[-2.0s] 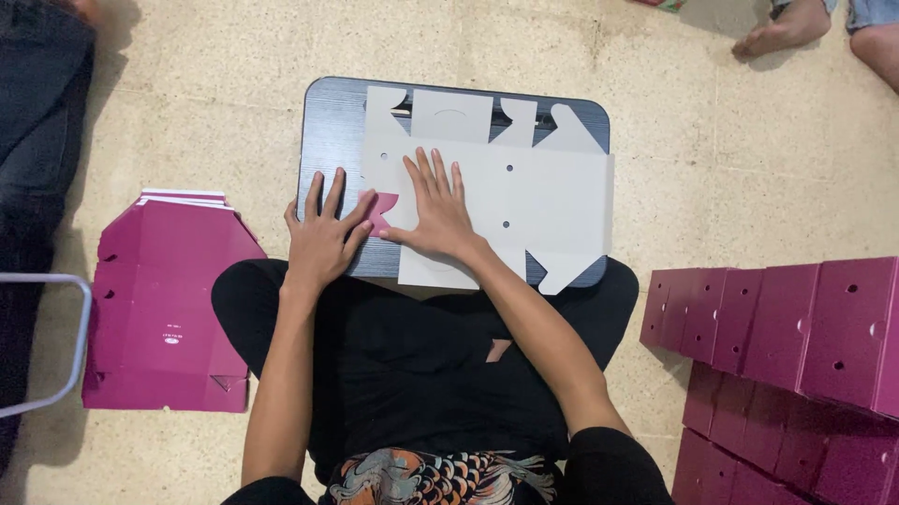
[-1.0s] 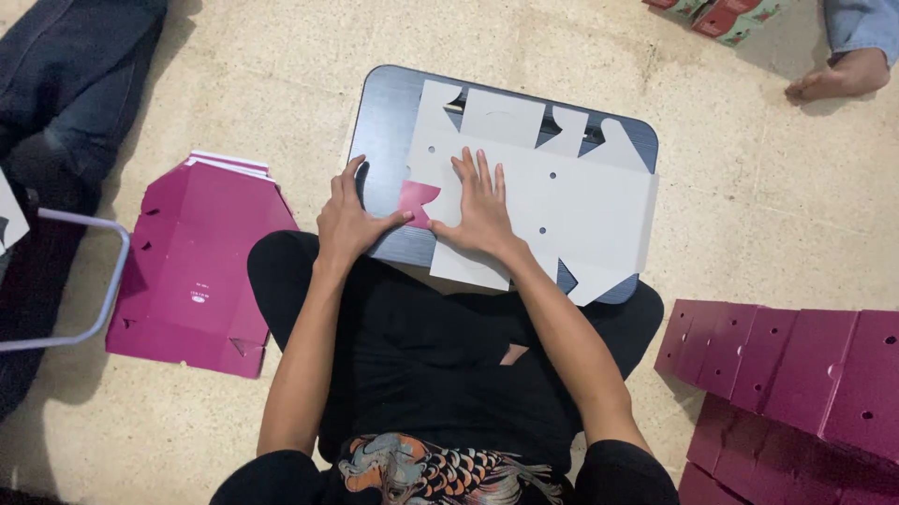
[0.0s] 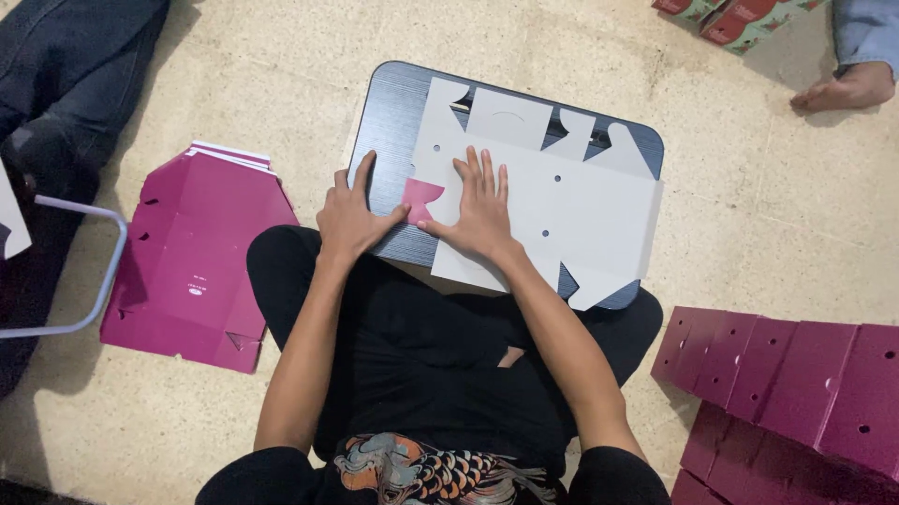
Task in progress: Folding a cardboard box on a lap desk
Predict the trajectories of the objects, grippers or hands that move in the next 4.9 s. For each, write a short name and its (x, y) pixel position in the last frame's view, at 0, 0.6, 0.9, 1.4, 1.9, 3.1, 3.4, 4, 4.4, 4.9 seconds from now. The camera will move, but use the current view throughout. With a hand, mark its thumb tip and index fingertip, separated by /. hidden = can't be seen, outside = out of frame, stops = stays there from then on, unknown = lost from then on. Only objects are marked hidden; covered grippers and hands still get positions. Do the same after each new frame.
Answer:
left hand: (412, 210)/(372, 154) (417, 220)/(372, 151) (416, 199)/(368, 154) (422, 221)/(366, 151) (418, 216)/(366, 151) (399, 164)/(374, 154) (459, 115)/(451, 63) (462, 104)/(446, 119) (445, 153)/(425, 114) (442, 154)/(423, 117)
right hand: (416, 227)/(454, 162) (421, 227)/(456, 165) (422, 224)/(453, 164) (424, 225)/(450, 166) (413, 220)/(453, 157) (424, 224)/(455, 168) (422, 235)/(453, 169) (419, 232)/(455, 173) (418, 229)/(453, 172) (440, 125)/(461, 88)

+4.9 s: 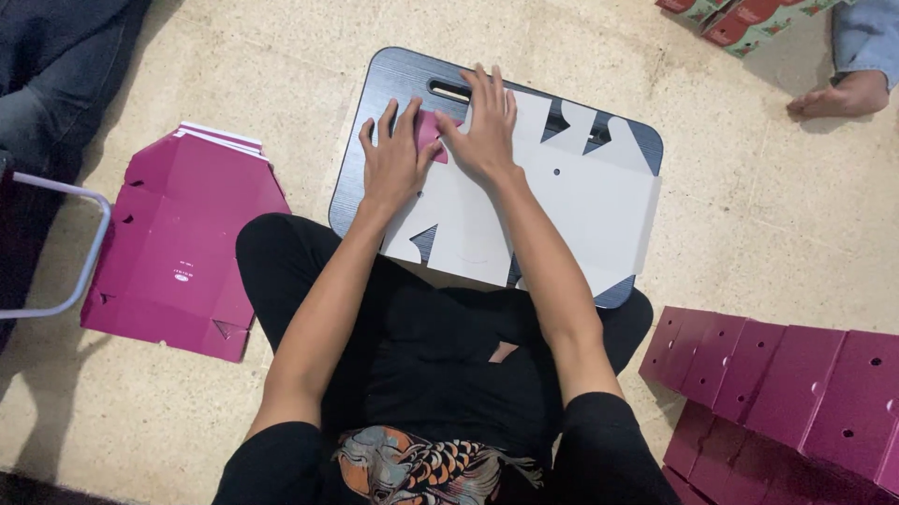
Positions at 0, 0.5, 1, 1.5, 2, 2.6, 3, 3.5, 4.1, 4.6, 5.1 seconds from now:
left hand: (437, 141)/(419, 102) (435, 140)/(427, 112) (429, 147)/(429, 109) (449, 146)/(427, 102) (449, 146)/(425, 101) (449, 147)/(420, 105) (449, 149)/(431, 108) (449, 149)/(429, 109) (445, 112)/(421, 85) (442, 106)/(402, 65) (442, 105)/(402, 68)
right hand: (436, 112)/(460, 74) (436, 111)/(472, 67) (436, 110)/(473, 71) (451, 103)/(476, 71) (457, 118)/(472, 79) (446, 112)/(477, 68) (433, 113)/(479, 69) (460, 125)/(472, 78) (443, 116)/(482, 72) (457, 121)/(478, 78) (466, 128)/(474, 85)

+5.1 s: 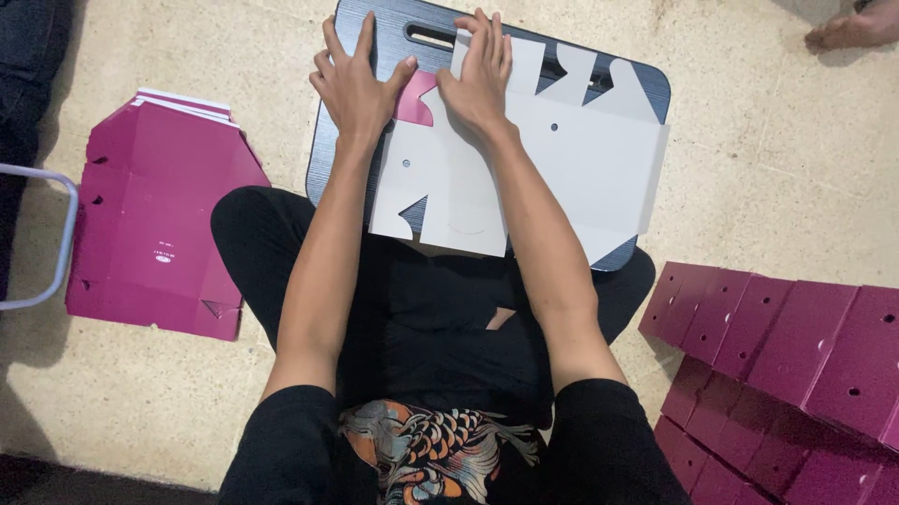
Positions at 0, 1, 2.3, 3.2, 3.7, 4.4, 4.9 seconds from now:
magenta cardboard box with grey inside: (523, 149) (522, 151) (510, 165) (512, 141) (523, 136) (534, 128) (521, 130)
left hand: (417, 55)/(368, 11) (409, 53)/(365, 11) (429, 131)/(417, 97) (446, 239)/(464, 223) (471, 187)/(458, 148) (480, 188)/(451, 139) (474, 194)/(453, 146)
right hand: (446, 80)/(453, 28) (424, 68)/(459, 17) (501, 310)/(519, 259) (543, 232)/(535, 228) (558, 218)/(551, 207) (521, 193)/(500, 176) (497, 191)/(476, 169)

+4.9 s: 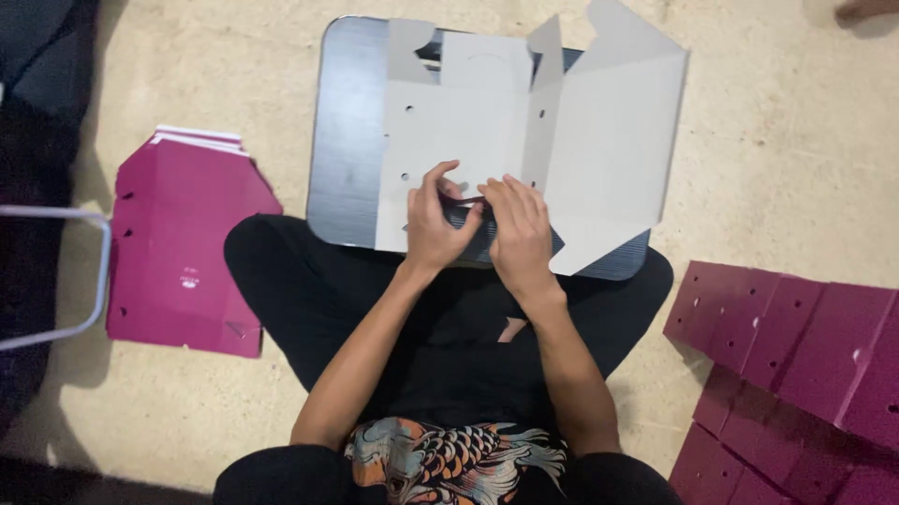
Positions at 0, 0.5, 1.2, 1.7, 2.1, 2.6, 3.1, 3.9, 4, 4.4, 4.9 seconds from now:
magenta cardboard box with grey inside: (523, 143) (518, 143) (532, 128) (553, 121) (554, 119) (565, 128) (576, 118) (569, 137) (575, 139) (524, 147) (485, 151)
left hand: (480, 209)/(455, 165) (479, 208)/(466, 201) (506, 266)/(506, 219) (430, 139)/(417, 131) (455, 105)/(433, 93) (500, 101)/(463, 71) (525, 152)/(504, 117) (512, 204)/(501, 206) (516, 202)/(498, 205) (545, 250)/(533, 208) (527, 204)/(520, 173)
right hand: (502, 207)/(479, 186) (499, 229)/(487, 205) (546, 182)/(525, 153) (584, 152)/(566, 119) (600, 140)/(587, 104) (611, 148)/(596, 110) (590, 157)/(567, 134) (539, 207)/(528, 194) (532, 212)/(543, 189) (556, 199)/(550, 177) (575, 167)/(569, 144)

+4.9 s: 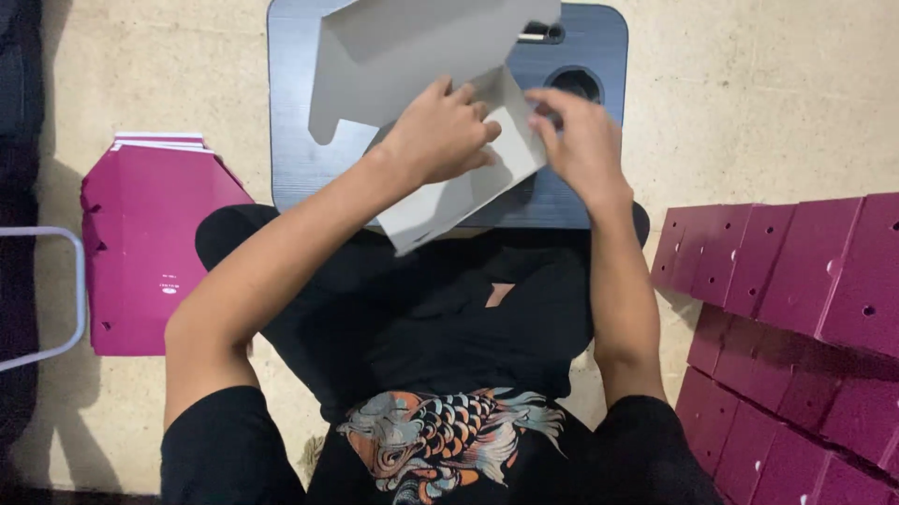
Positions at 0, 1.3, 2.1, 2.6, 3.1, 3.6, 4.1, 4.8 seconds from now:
magenta cardboard box with grey inside: (442, 112) (426, 105) (425, 92) (464, 75) (485, 71) (486, 75) (501, 83) (476, 82)
left hand: (492, 162)/(481, 132) (447, 215)/(431, 186) (468, 162)/(479, 157) (468, 132)/(462, 124) (470, 99)/(469, 91) (469, 101)/(469, 96) unknown
right hand: (532, 116)/(524, 94) (487, 211)/(481, 197) (519, 183)/(514, 179) (546, 115)/(547, 92) (562, 81)/(571, 40) (540, 118)/(561, 53) (532, 136)/(552, 54) (517, 137)/(539, 55)

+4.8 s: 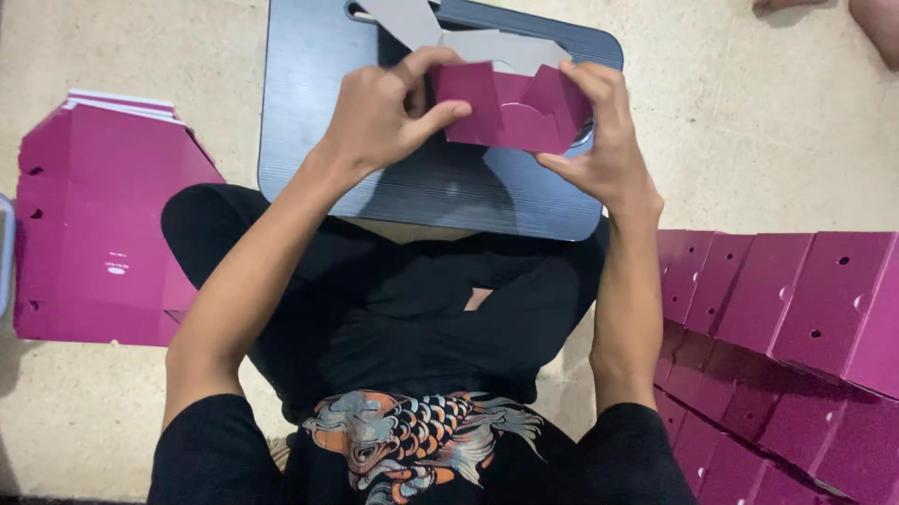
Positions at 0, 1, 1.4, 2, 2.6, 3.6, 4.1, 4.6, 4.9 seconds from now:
magenta cardboard box with grey inside: (499, 84) (488, 89) (464, 74) (458, 103) (487, 81) (490, 73) (494, 100) (485, 109) (483, 106)
left hand: (464, 107)/(454, 59) (471, 112)/(457, 74) (456, 132)/(441, 96) (393, 148)/(410, 104) (413, 90)/(422, 38) (373, 33)/(375, 4) (439, 105)/(402, 44) (409, 128)/(409, 84) (410, 154)/(409, 89)
right hand: (529, 143)/(567, 66) (506, 160)/(528, 84) (488, 151)/(480, 116) (533, 107)/(543, 87) (553, 114)/(550, 101) (626, 78)/(626, 44) (569, 122)/(589, 75) (549, 139)/(555, 96) (540, 161)/(549, 109)

